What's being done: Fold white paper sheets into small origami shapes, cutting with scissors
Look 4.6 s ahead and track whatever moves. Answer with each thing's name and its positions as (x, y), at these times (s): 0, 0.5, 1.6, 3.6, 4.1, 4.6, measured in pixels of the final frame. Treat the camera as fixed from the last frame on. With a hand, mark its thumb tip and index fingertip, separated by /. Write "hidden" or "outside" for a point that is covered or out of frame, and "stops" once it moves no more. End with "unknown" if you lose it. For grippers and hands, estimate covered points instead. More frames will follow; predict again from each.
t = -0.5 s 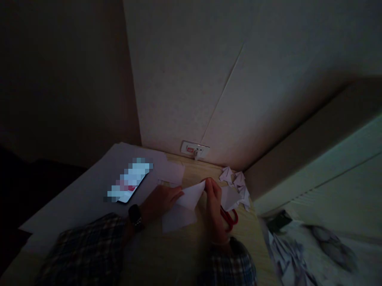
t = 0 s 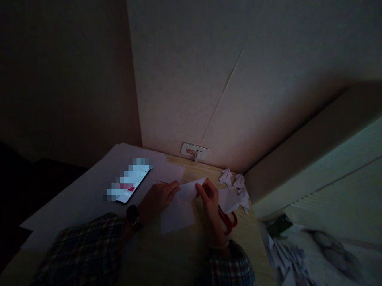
creased white origami paper: (189, 191) (184, 204) (195, 189) hidden (174, 185) (170, 182)
left hand: (179, 187)/(178, 194) (185, 193)/(178, 203) (179, 181)/(177, 190) unknown

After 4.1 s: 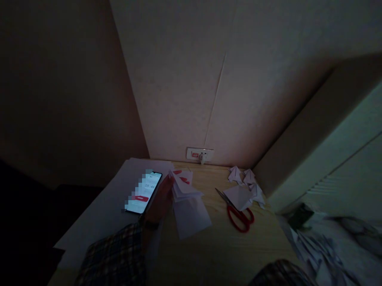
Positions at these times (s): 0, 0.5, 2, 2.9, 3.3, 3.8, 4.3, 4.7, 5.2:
left hand: (176, 175)/(181, 173) (177, 176)/(184, 173) (190, 188)/(190, 180) (184, 193)/(187, 175) (187, 186)/(186, 173) (183, 177)/(189, 177) (184, 178)/(193, 176) (186, 178)/(194, 186) (182, 178)/(188, 176)

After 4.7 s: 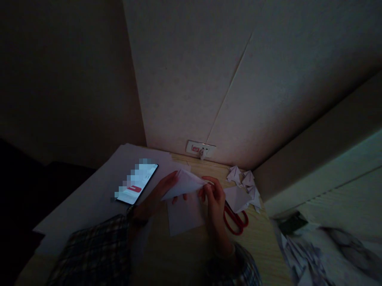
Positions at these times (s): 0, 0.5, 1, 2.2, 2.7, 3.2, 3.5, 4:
creased white origami paper: (184, 185) (186, 190) (186, 188) (189, 183) (185, 178) (185, 186) (186, 187) (197, 187)
left hand: (183, 176)/(191, 184) (179, 175)/(186, 173) (178, 176)/(181, 174) (184, 181)/(184, 176) (172, 171)/(174, 169) (172, 168)/(183, 174) (175, 171)/(185, 172) (187, 185)/(189, 183)
right hand: (205, 184)/(201, 182) (203, 186)/(202, 183) (203, 183)/(204, 183) (203, 184)/(209, 171) (203, 188)/(199, 175) (203, 190)/(196, 182) (203, 187)/(199, 185) (211, 182)/(212, 189)

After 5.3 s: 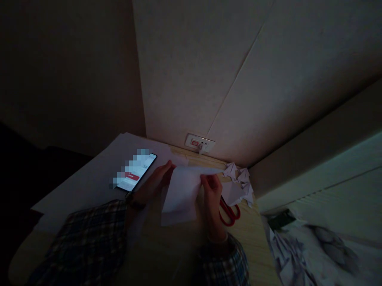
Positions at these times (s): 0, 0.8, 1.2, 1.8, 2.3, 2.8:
left hand: (176, 160)/(181, 170) (181, 171)/(180, 169) (186, 174)/(185, 165) (183, 170)/(183, 171) (185, 176)/(182, 173) (180, 168)/(176, 170)

